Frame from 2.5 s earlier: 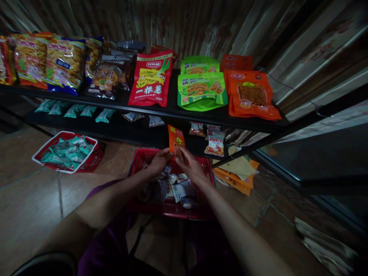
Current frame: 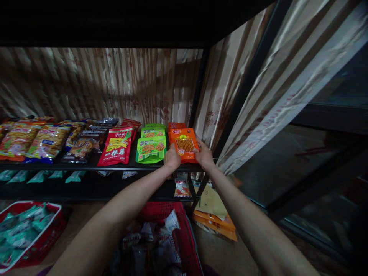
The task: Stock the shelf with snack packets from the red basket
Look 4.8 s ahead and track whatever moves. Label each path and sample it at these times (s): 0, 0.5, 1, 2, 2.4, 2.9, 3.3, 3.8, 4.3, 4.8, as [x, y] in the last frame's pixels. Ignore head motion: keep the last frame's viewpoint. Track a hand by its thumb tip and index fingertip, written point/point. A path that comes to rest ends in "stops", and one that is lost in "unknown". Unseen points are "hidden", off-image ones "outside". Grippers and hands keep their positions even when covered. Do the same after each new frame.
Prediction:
left hand: [177, 154]/[174, 145] [175, 156]/[175, 148] [176, 156]/[178, 154] [187, 162]/[185, 153] [186, 162]/[185, 155] [186, 162]/[185, 157] [186, 162]/[185, 159] [183, 161]/[185, 157] stops
right hand: [195, 149]/[196, 142] [193, 152]/[191, 147] [193, 151]/[191, 149] [193, 153]/[191, 148] [181, 145]/[181, 140] [180, 144]/[184, 139] [182, 139]/[184, 134] [179, 128]/[179, 129] [179, 135]/[177, 132] [178, 132]/[178, 130]

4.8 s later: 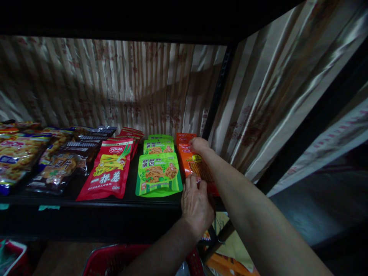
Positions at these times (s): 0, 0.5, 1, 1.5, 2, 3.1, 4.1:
left hand: [206, 195]/[206, 186] [206, 195]/[202, 178] [209, 193]/[199, 176] [205, 190]/[196, 174] [206, 189]/[197, 173] [213, 190]/[194, 168] [206, 184]/[193, 168]
right hand: [190, 147]/[189, 145] [191, 145]/[191, 143] [197, 150]/[196, 145] [207, 172]/[206, 163] [199, 167]/[200, 158] [193, 162]/[196, 157] [210, 176]/[209, 167]

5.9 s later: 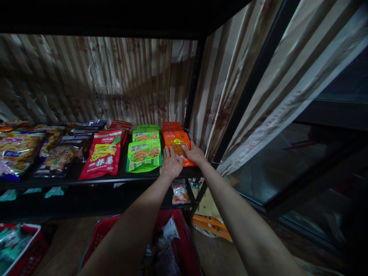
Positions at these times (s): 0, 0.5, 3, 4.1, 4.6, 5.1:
small white and orange snack packet: hidden hidden hidden hidden [134, 241] [135, 231]
left hand: [181, 156]/[171, 148] [179, 156]/[170, 148] outside [120, 259]/[126, 252] [123, 256]/[128, 251] unknown

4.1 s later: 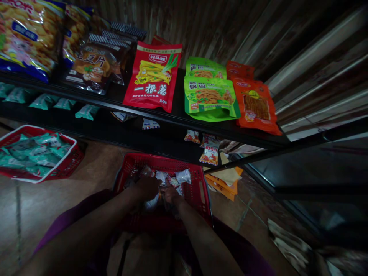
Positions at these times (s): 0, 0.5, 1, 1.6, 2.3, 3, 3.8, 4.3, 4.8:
small white and orange snack packet: hidden [163, 178] [177, 176] [181, 175] [183, 175] [184, 172] [185, 175] [183, 174] [171, 155]
right hand: [155, 192]/[156, 189] [161, 178]/[162, 179] [188, 172]/[189, 176] [189, 166]/[188, 164] [192, 160]/[191, 161] [197, 157]/[196, 158] [190, 159]/[193, 161] [191, 157]/[193, 159] [179, 166]/[180, 166]

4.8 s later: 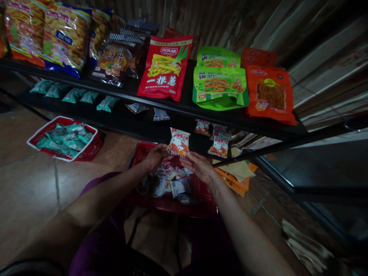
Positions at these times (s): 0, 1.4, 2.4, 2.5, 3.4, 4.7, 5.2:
small white and orange snack packet: [179, 143] [176, 152] [182, 148] [182, 149] [178, 152] [181, 157] [184, 156]
right hand: [186, 153]/[187, 154] [188, 156]/[189, 151] [193, 150]/[193, 152] unknown

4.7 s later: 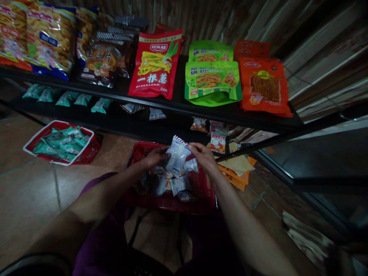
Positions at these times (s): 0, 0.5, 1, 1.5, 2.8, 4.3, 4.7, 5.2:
small white and orange snack packet: [178, 155] [181, 155] [173, 146] [169, 143] [168, 145] [177, 144] [180, 146] [177, 143]
right hand: [189, 146]/[188, 146] [192, 144]/[192, 145] [186, 146]/[185, 147] [180, 152]/[180, 146] [176, 153]/[180, 150] [175, 155]/[179, 144] [183, 149]/[183, 147] [181, 150]/[182, 146]

